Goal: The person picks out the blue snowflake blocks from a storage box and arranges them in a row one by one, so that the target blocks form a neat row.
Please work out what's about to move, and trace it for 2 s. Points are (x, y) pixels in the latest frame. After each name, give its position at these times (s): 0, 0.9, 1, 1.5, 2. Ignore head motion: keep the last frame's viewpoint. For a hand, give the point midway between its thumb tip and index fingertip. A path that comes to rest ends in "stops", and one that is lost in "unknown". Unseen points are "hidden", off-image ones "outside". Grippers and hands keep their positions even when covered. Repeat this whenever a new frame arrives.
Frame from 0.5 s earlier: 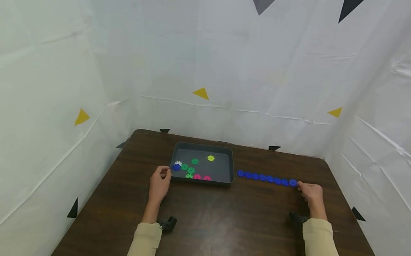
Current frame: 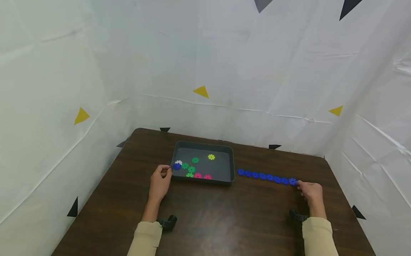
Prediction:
right hand: (294, 184) (295, 183) (295, 182) (279, 176) (249, 165)

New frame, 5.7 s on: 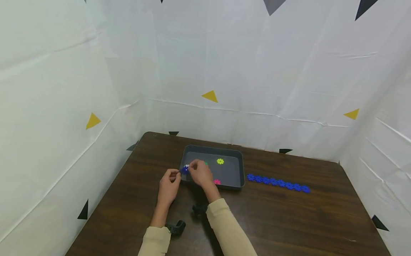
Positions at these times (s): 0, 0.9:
blue snowflake block: (185, 170) (207, 168)
right hand: (192, 166) (212, 167)

